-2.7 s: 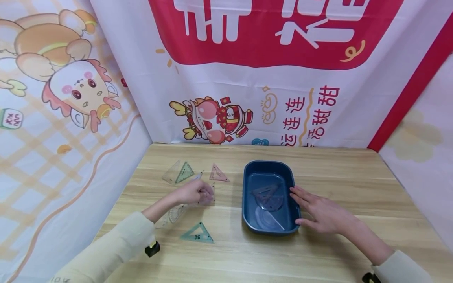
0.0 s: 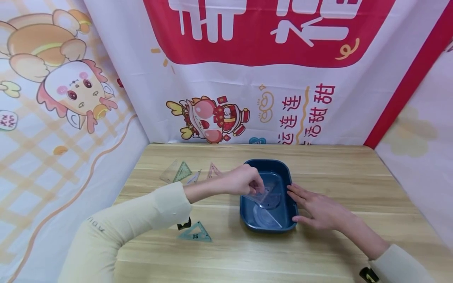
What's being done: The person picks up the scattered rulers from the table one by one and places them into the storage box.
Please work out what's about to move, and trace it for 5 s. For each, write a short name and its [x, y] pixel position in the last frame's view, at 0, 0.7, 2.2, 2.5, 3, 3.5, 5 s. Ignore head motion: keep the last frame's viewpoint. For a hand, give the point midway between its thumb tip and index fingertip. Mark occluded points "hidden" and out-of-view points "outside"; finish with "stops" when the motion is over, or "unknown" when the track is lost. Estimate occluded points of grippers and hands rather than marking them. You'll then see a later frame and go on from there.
translucent lilac triangle ruler: [258, 196] [271, 206] [274, 213] [267, 214] stops
left hand: [256, 192] [269, 201] [282, 208] [281, 201] [267, 191] [244, 196] [201, 231]

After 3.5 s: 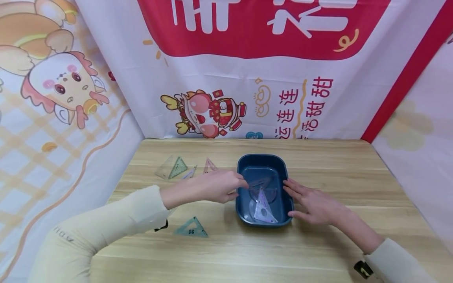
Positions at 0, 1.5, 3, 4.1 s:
teal triangle ruler: [192, 228] [197, 229] [198, 223] [201, 203]
left hand: [240, 192] [197, 228] [195, 221] [204, 203]

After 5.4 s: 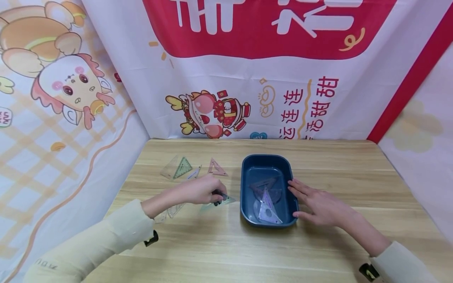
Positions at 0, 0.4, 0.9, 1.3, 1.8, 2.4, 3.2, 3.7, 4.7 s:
teal triangle ruler: [220, 201] [229, 199] [243, 197] [248, 195] [259, 194] [264, 192] [267, 191] stops
left hand: [221, 201] [234, 197] [249, 193] [255, 192] [259, 189] [264, 185] [269, 184] [270, 181] [247, 161]

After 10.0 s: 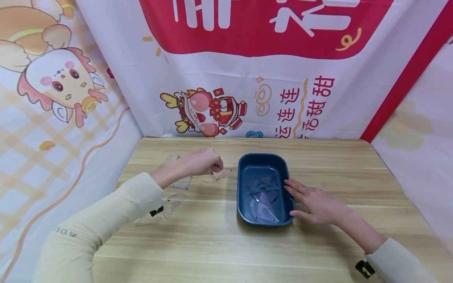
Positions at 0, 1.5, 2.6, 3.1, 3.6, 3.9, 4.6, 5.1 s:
pink triangle ruler: [221, 173] [245, 176] [258, 175] [260, 175] [263, 176] [264, 177] [260, 182] [260, 182]
left hand: [218, 171] [239, 174] [253, 170] [257, 168] [263, 170] [263, 169] [253, 161] [239, 160]

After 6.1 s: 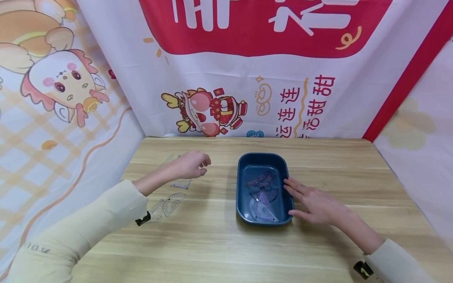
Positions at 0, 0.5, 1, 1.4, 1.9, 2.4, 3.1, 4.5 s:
clear pale blue triangle ruler: [183, 183] [183, 183] [189, 177] [189, 176] [189, 177] [188, 177] [189, 177] [200, 169]
left hand: [205, 168] [193, 176] [186, 179] [184, 186] [184, 180] [182, 174] [183, 174] [195, 167]

